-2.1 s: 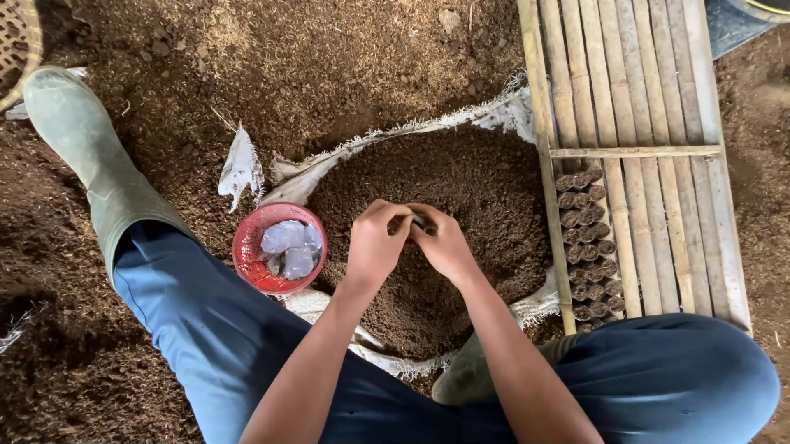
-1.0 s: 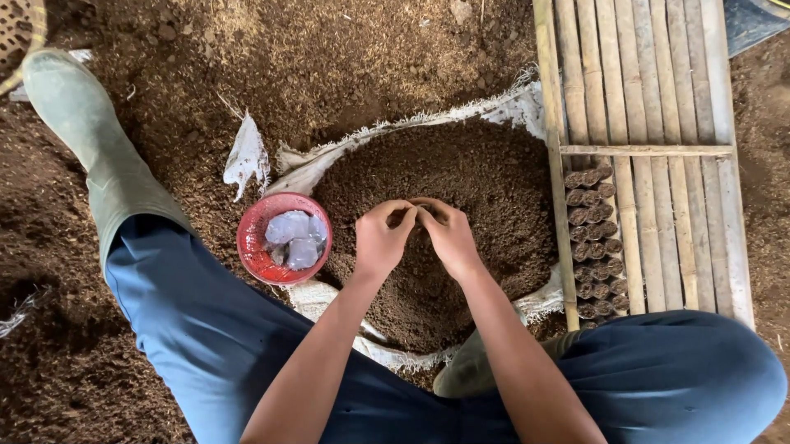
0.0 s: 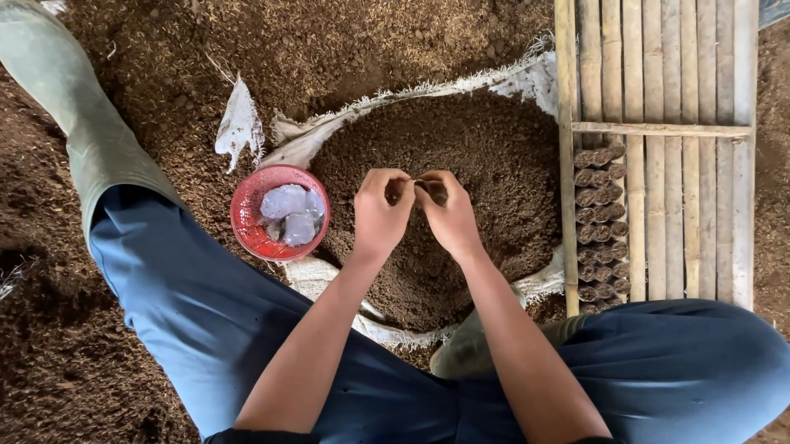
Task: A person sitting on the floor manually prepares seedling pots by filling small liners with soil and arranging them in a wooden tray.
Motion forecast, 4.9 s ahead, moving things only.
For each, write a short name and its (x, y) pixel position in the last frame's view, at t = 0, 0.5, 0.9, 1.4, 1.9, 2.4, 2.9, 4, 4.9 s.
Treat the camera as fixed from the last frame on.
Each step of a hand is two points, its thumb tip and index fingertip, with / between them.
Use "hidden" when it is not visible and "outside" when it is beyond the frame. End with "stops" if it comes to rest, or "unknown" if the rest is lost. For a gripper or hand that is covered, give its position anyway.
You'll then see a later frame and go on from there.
left hand: (407, 183)/(405, 180) (411, 185)/(409, 179) (412, 191)/(411, 181) (416, 189)/(409, 180) (413, 187)/(401, 183) (410, 181)/(401, 174) (423, 187)/(411, 172) stops

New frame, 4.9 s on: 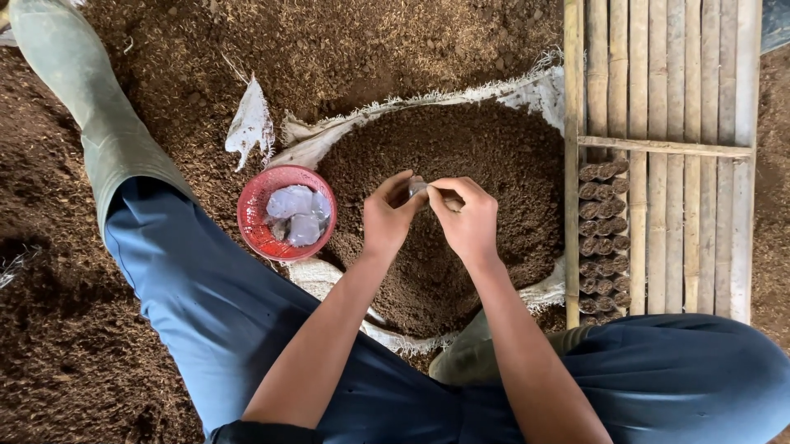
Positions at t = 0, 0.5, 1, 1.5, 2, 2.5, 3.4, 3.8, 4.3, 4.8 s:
small clear plastic seedling liner: (417, 189) (418, 190) (418, 188) (419, 187) (423, 195) (425, 185) (430, 189) (433, 190) (435, 197) (424, 194)
left hand: (426, 190)/(412, 174) (426, 194)/(418, 181) (421, 190)/(421, 178) (417, 186)/(417, 180) (416, 187)/(421, 183) (412, 187)/(414, 184) (423, 189)/(422, 186) (417, 186)/(420, 182) (437, 211)/(436, 183) (424, 206)/(423, 177)
right hand: (436, 189)/(432, 185) (433, 191)/(431, 187) (435, 190)/(435, 187) (436, 189)/(435, 186) (431, 190)/(430, 188) (437, 188)/(439, 183) (437, 188)/(433, 181) (430, 188)/(430, 176) (420, 193)/(434, 185) (442, 192)/(444, 194)

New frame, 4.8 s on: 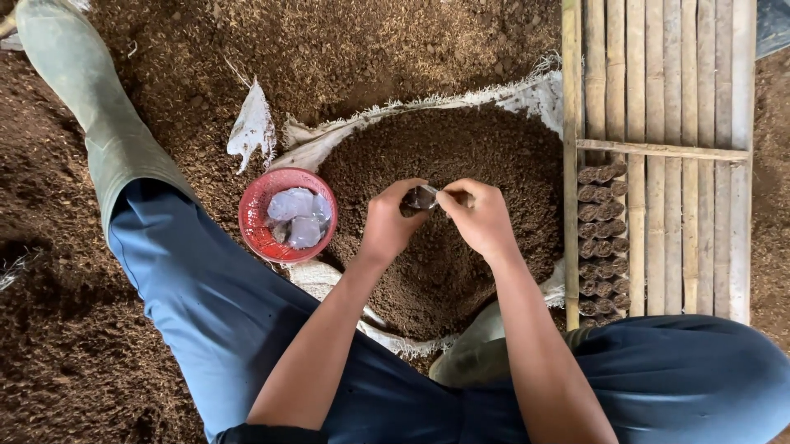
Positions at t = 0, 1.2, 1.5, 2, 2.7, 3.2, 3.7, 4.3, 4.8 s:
left hand: (424, 209)/(423, 181) (424, 218)/(426, 189) (419, 212)/(414, 188) (419, 205)/(406, 181) (419, 209)/(413, 185) (421, 205)/(413, 181) stops
right hand: (442, 196)/(444, 198) (436, 202)/(441, 197) (449, 191)/(454, 194) (392, 252)/(403, 231) (492, 139)/(472, 154) (487, 125)/(469, 145) (486, 123)/(467, 150) stops

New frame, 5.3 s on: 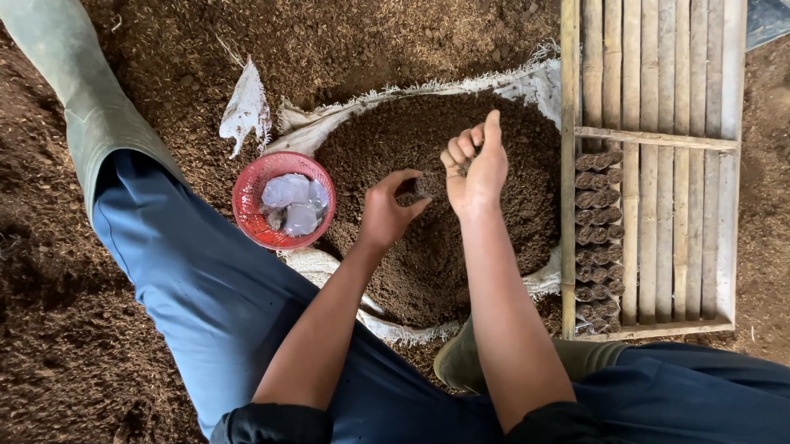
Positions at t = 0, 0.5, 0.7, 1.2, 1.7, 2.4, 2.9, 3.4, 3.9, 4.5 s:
left hand: (426, 198)/(418, 172) (416, 195)/(411, 171) (423, 200)/(419, 176) (435, 187)/(424, 172) (416, 183)/(417, 181) (419, 182)/(419, 181) (421, 186)/(421, 183) (418, 183)/(421, 180) stops
right hand: (500, 113)/(482, 145) (443, 156)/(445, 168) (434, 171)/(441, 177) (426, 182)/(435, 176) (429, 181)/(430, 178) (423, 182)/(428, 175) (427, 184)/(446, 180) (425, 184)/(434, 170) (431, 186)/(432, 171) (429, 183)/(428, 172)

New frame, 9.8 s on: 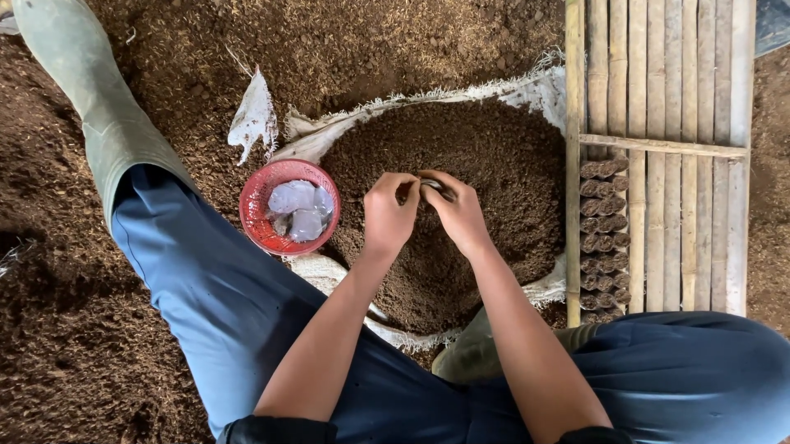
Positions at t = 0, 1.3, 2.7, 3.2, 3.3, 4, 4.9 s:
small clear plastic seedling liner: (431, 186) (430, 185) (411, 178) (417, 185) (417, 186) (415, 185) (415, 180)
left hand: (413, 182)/(415, 181) (420, 184)/(418, 180) (422, 181)/(409, 171) (423, 191)/(411, 179) (426, 193)/(414, 178) (425, 192)/(407, 179) (423, 183)/(411, 167)

